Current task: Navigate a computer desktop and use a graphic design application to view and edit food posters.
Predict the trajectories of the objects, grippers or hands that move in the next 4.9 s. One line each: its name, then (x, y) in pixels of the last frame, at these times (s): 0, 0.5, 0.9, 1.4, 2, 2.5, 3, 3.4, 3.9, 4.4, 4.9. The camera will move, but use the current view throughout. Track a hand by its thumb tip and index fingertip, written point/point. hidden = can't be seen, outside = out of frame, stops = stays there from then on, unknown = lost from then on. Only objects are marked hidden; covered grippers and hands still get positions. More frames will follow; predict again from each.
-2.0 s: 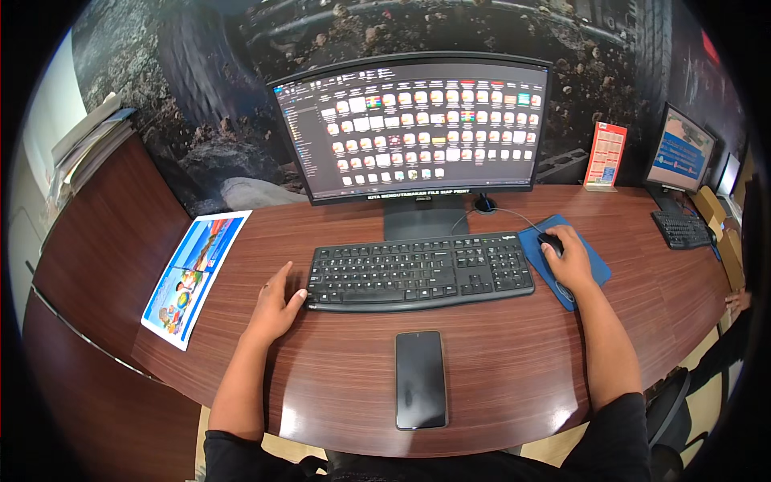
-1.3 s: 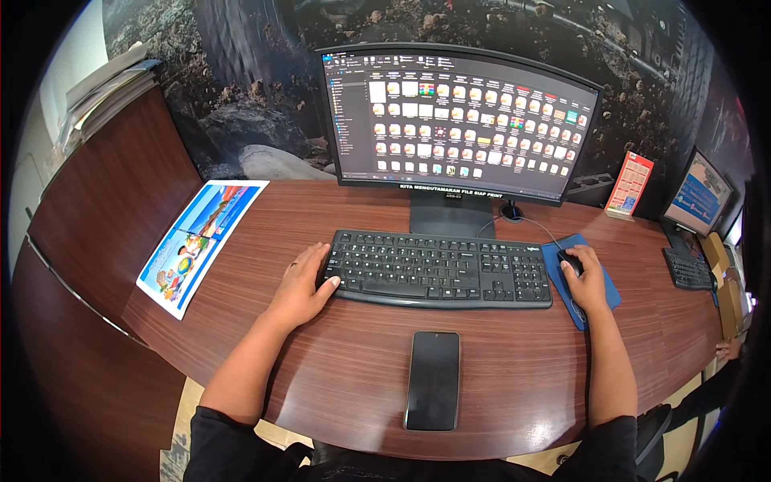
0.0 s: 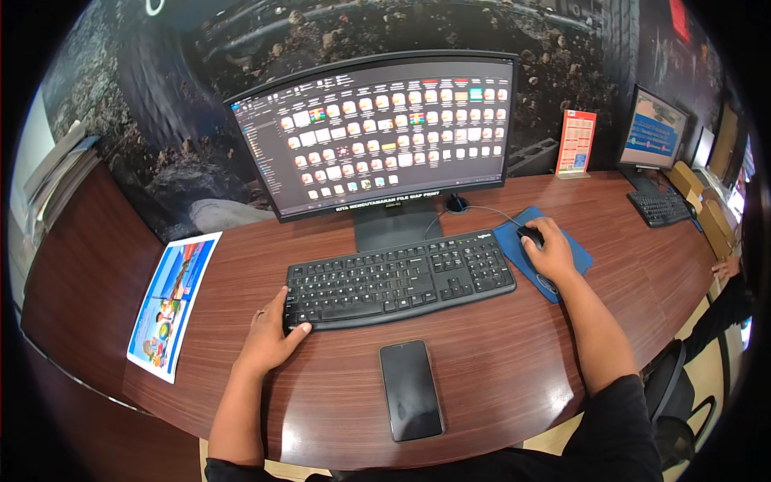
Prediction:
left hand: (304, 328)/(280, 288) (307, 329)/(283, 289) (346, 324)/(337, 283) (429, 305)/(429, 265) (306, 328)/(283, 291) stops

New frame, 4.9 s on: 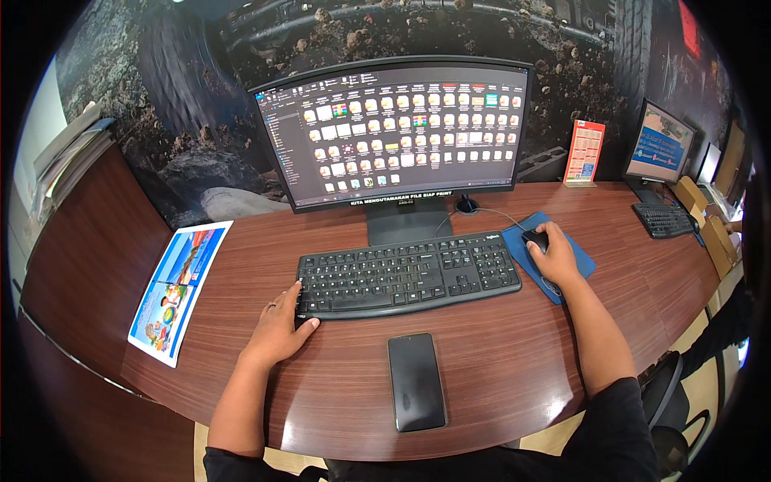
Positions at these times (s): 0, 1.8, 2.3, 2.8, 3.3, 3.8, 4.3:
left hand: (314, 323)/(295, 283) (313, 322)/(294, 282) (314, 322)/(294, 283) (313, 322)/(293, 283) (314, 322)/(293, 283) (314, 321)/(294, 282) (297, 306)/(289, 279)

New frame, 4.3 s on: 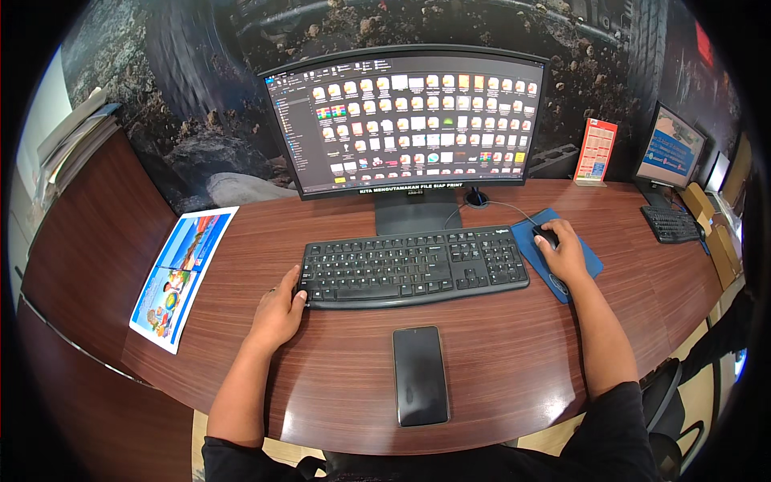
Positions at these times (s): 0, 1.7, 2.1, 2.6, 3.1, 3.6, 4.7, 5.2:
left hand: (302, 294)/(294, 267) (314, 307)/(298, 268) (314, 307)/(297, 269) (314, 306)/(298, 268) (316, 306)/(298, 271) (315, 306)/(298, 268) (433, 289)/(434, 252) (319, 305)/(297, 269)

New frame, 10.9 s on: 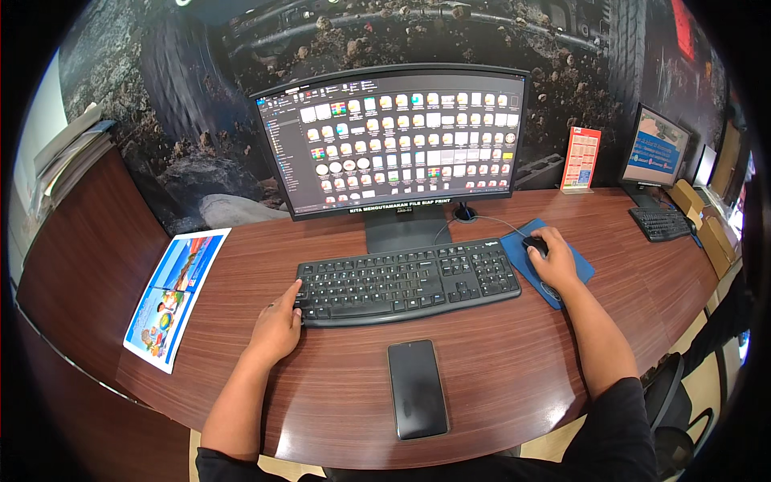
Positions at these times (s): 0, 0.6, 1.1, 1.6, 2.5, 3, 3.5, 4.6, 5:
left hand: (297, 312)/(295, 282) (297, 312)/(296, 282) (297, 313)/(296, 284) (379, 312)/(385, 287) (300, 319)/(282, 281) (294, 311)/(286, 281) (292, 311)/(286, 281) unknown

